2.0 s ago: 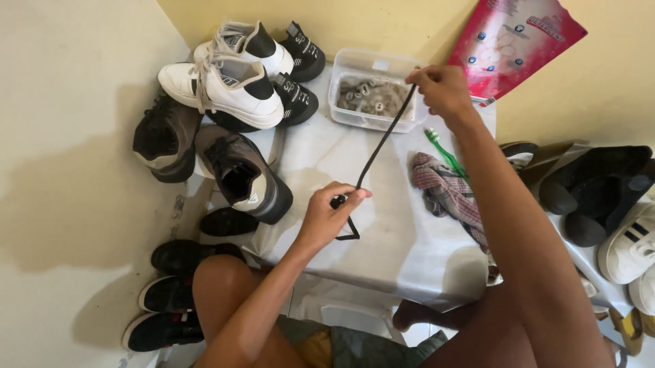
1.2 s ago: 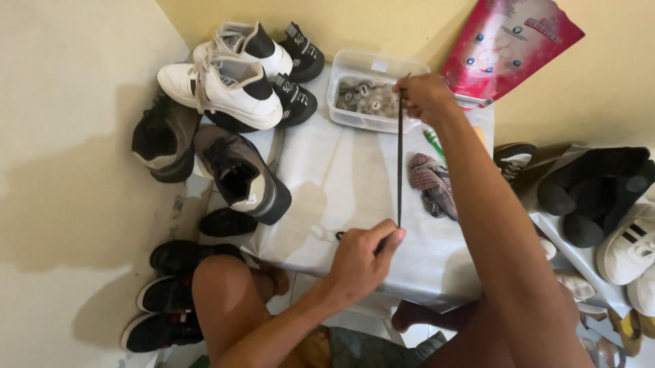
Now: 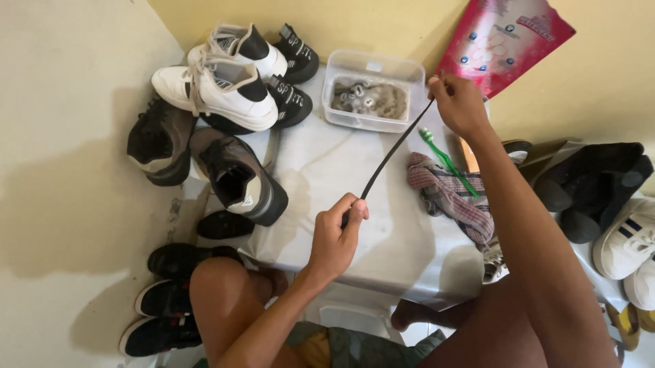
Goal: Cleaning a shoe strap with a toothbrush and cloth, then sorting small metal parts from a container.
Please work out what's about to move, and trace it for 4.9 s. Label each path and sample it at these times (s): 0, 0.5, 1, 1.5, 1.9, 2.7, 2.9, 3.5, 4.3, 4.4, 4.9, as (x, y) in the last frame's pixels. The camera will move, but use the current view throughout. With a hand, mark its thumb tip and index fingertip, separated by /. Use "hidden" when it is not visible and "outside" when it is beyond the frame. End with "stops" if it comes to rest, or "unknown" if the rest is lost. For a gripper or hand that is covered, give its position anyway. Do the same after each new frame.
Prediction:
black shoelace: (368, 187) (374, 189) (375, 191) (377, 204) (363, 202) (370, 212) (372, 212) (372, 211) (388, 219) (395, 222) (369, 197)
left hand: (358, 202)/(364, 223) (368, 203)/(374, 221) (366, 212)/(372, 230) (361, 223)/(373, 232) (356, 220)/(364, 236) (363, 251)/(370, 266) (366, 250)/(374, 268) (367, 250)/(375, 268) (381, 258)/(386, 277) (388, 262)/(393, 278) (375, 206)/(380, 208)
right hand: (431, 80)/(434, 98) (426, 81)/(432, 91) (413, 92)/(422, 92) (366, 223)/(360, 217) (359, 193)/(355, 196) (380, 98)/(377, 99) (379, 93)/(373, 93) (384, 68)/(375, 80) (413, 64)/(402, 72) (414, 65)/(408, 79) (455, 125)/(428, 113)

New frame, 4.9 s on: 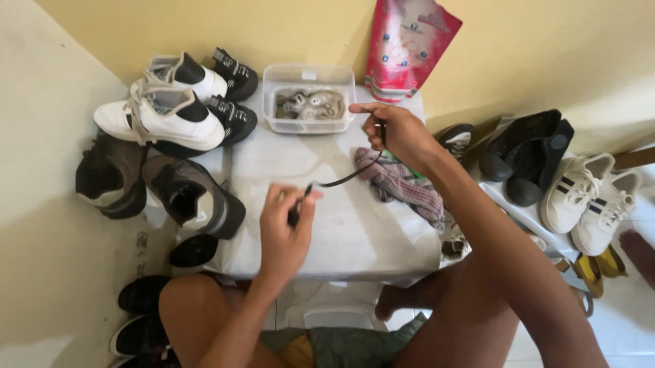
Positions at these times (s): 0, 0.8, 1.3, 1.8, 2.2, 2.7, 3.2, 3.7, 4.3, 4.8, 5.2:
black shoelace: (310, 191) (315, 211) (320, 215) (311, 211) (339, 214) (327, 213) (285, 221) (270, 229) (264, 212) (247, 225) (283, 255)
plaid cloth: (399, 184) (395, 181) (390, 175) (390, 181) (390, 181) (392, 184) (360, 189) (342, 205) (332, 188) (304, 179) (342, 224)
green toothbrush: (381, 146) (381, 146) (381, 146) (381, 146) (381, 146) (381, 118) (353, 134) stops
orange wooden brush: (404, 136) (404, 136) (404, 136) (404, 136) (404, 137) (397, 123) (389, 136) stops
left hand: (310, 196)/(317, 198) (321, 208)/(322, 202) (320, 226)/(316, 210) (312, 208)/(313, 215) (349, 220)/(344, 212) (370, 193)/(380, 185) (326, 196)/(335, 180) (323, 219)/(327, 206) (326, 183)/(339, 177) (289, 177)/(289, 157) (339, 234)/(342, 202)
right hand: (377, 114)/(354, 109) (375, 184)/(380, 179) (377, 181)/(383, 166) (370, 175)/(389, 153) (399, 152)/(422, 130) (392, 143)/(408, 123) (381, 162)/(407, 145) (354, 177)/(355, 165) (332, 198)/(345, 172) (299, 175)/(294, 160) (347, 236)/(346, 204)

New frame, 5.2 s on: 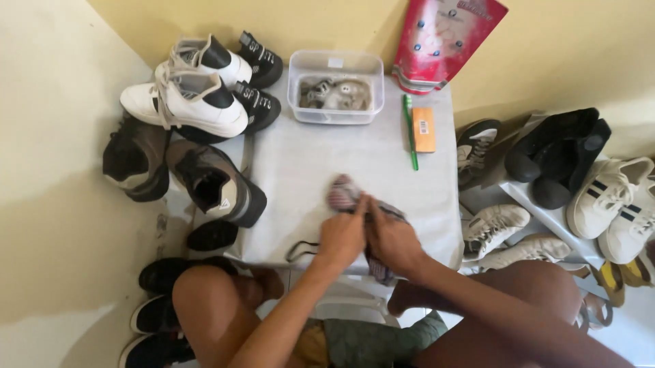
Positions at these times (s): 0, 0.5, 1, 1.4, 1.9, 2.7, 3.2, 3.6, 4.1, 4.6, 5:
black shoelace: (306, 248) (319, 196) (294, 195) (297, 197) (295, 204) (328, 228) (313, 220) stops
plaid cloth: (366, 220) (372, 169) (314, 187) (354, 232) (389, 223) (385, 213) (393, 168) (376, 70) (334, 70) (334, 54) (331, 53)
left hand: (359, 228)/(364, 196) (322, 196)/(326, 181) (296, 182)/(299, 169) (302, 188)/(306, 180) (293, 192)/(297, 181) (324, 211)/(312, 204) (406, 196)/(395, 134) (381, 71)/(352, 35) (353, 86)/(346, 67) (316, 54)/(326, 49) (315, 53)/(326, 42)
right hand: (368, 231)/(368, 199) (357, 160)/(380, 131) (304, 195)/(302, 165) (353, 249)/(354, 207) (409, 197)/(399, 175) (384, 227)/(400, 188) (387, 173)/(398, 142) (357, 109)/(362, 64) (342, 50)/(329, 43) (336, 64)/(339, 58) (330, 77)/(329, 63)

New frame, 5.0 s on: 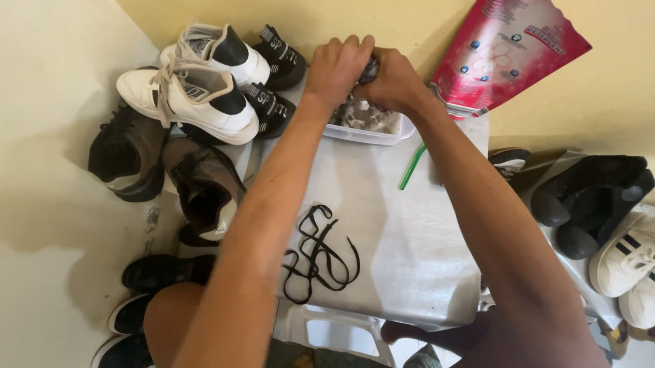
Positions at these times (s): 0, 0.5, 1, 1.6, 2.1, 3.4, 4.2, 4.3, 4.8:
plaid cloth: (367, 71) (370, 73) (363, 79) (362, 80) (365, 82) (368, 82) (370, 91) (370, 91) (421, 78)
left hand: (345, 61)/(360, 51) (381, 117)/(363, 55) (369, 111)/(359, 90) (339, 67)/(351, 65) (340, 66)/(354, 66) (350, 79)/(363, 64) (353, 64)/(361, 56) (352, 62)/(361, 58) (359, 73)/(383, 45)
right hand: (360, 94)/(362, 78) (384, 79)/(374, 66) (369, 69)/(364, 55) (362, 96)/(365, 91) (358, 106)/(367, 107) (368, 103)/(377, 96) (360, 110)/(367, 110) (359, 109)/(362, 111) (409, 110)/(415, 94)

